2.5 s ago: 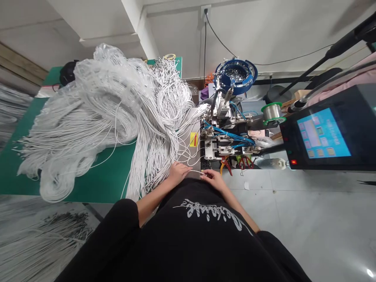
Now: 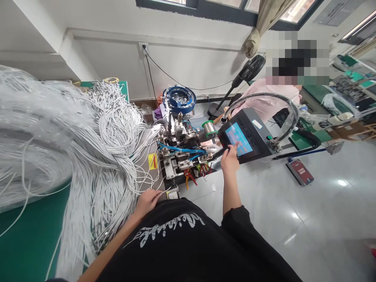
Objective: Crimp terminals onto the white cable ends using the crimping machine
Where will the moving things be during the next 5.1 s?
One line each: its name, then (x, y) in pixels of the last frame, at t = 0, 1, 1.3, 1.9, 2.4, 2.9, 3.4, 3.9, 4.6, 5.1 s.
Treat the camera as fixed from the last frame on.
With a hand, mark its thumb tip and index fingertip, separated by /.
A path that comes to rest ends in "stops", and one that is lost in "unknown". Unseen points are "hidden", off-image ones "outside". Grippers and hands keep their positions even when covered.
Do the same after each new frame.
thin white cable: (163, 192) (156, 190) (156, 191) (152, 193) (139, 192) hidden hidden hidden (151, 185) hidden
plastic-wrapped bundle of white cables: (68, 137) (68, 137) (68, 137) (48, 120) (51, 115) (51, 118) (50, 120) (58, 108) (68, 110) (67, 107)
looped bunch of white cables: (115, 121) (115, 121) (115, 121) (115, 121) (115, 121) (118, 123) (115, 121) (118, 113) (122, 112) (126, 117)
left hand: (160, 195)/(162, 193) (155, 190)/(157, 189) (101, 169)/(97, 169) (100, 139)/(71, 146) (104, 135)/(79, 136) (91, 138)/(56, 143) (90, 141)/(68, 138) (101, 113)/(78, 109) (124, 145)/(125, 140) (153, 142)/(157, 139)
right hand: (227, 151)/(228, 146) (161, 189)/(157, 191) (162, 186)/(161, 193) (158, 188)/(159, 197) (141, 186)/(143, 193) (120, 166)/(128, 158) (123, 162)/(127, 160) (127, 151)/(129, 146) (156, 190)/(149, 191) unknown

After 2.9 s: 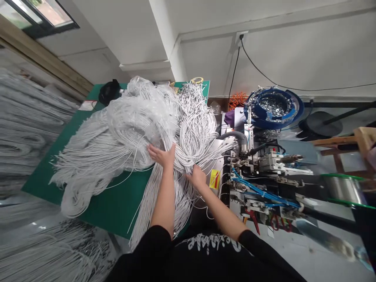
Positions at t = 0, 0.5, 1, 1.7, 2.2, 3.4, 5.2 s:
plastic-wrapped bundle of white cables: (156, 124) (154, 123) (159, 112) (166, 118) (165, 115) stops
looped bunch of white cables: (196, 132) (194, 131) (200, 125) (206, 128) (204, 127) (202, 122) (204, 125)
left hand: (173, 144)/(153, 143) (172, 145)/(160, 138) (186, 121)/(171, 115) (198, 163)/(199, 158) (222, 160)/(226, 158) (213, 145)/(213, 142) (230, 158)/(227, 163)
right hand: (186, 174)/(193, 168) (188, 171)/(192, 169) (195, 162)/(198, 157) (217, 234)/(208, 227) unknown

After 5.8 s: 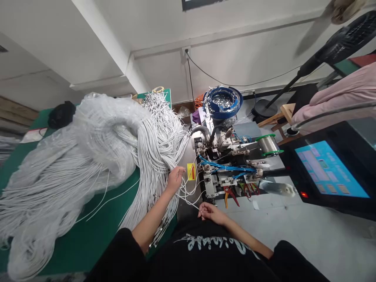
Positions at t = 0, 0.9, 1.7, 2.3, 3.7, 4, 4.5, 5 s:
thin white cable: (196, 207) (203, 210) (206, 208) (208, 207) (209, 200) stops
left hand: (183, 169)/(186, 172) (200, 214)/(199, 217) (201, 208)/(203, 208) (203, 208)/(203, 208) (202, 205)/(209, 201) stops
right hand: (201, 214)/(201, 212) (207, 211)/(208, 211) (212, 206)/(211, 204) (214, 204)/(213, 206) (215, 200)/(216, 204) stops

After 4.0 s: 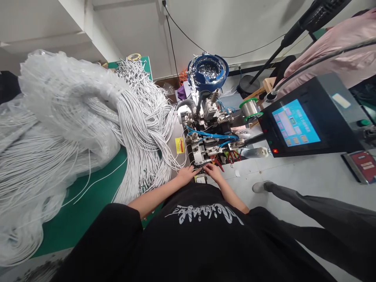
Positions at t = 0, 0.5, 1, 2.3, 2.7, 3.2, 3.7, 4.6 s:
thin white cable: (199, 168) (199, 168) (198, 168) (186, 159) (185, 159) hidden hidden hidden
thin white cable: hidden hidden hidden hidden hidden (194, 172) (187, 171) (185, 167)
left hand: (192, 173)/(200, 169) (192, 173)/(201, 168) (191, 173)/(198, 169) (185, 168)/(193, 160) (185, 169)/(192, 164) (190, 173)/(196, 170) (187, 169)/(189, 169) (183, 165)/(182, 165)
right hand: (203, 167)/(204, 169) (204, 167)/(205, 169) (204, 167)/(205, 170) (209, 168)/(210, 172) (207, 169)/(208, 172) (199, 175)/(199, 177) (188, 176)/(189, 178) (190, 170)/(189, 173)

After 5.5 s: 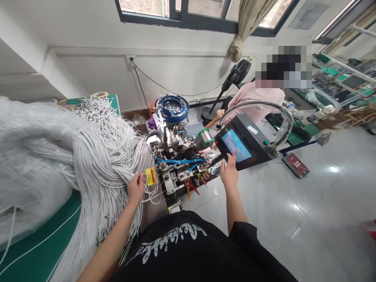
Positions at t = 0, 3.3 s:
thin white cable: (147, 190) (154, 193)
left hand: (143, 176)/(145, 176) (154, 151)/(153, 151)

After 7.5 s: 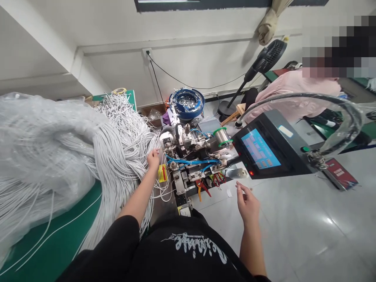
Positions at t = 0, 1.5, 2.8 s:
thin white cable: (163, 196) (174, 201) (177, 200)
left hand: (157, 148)/(160, 150) (170, 203)/(172, 205) (175, 204)/(177, 204)
right hand: (239, 188)/(237, 185) (190, 211)/(189, 210) (180, 198)/(180, 199)

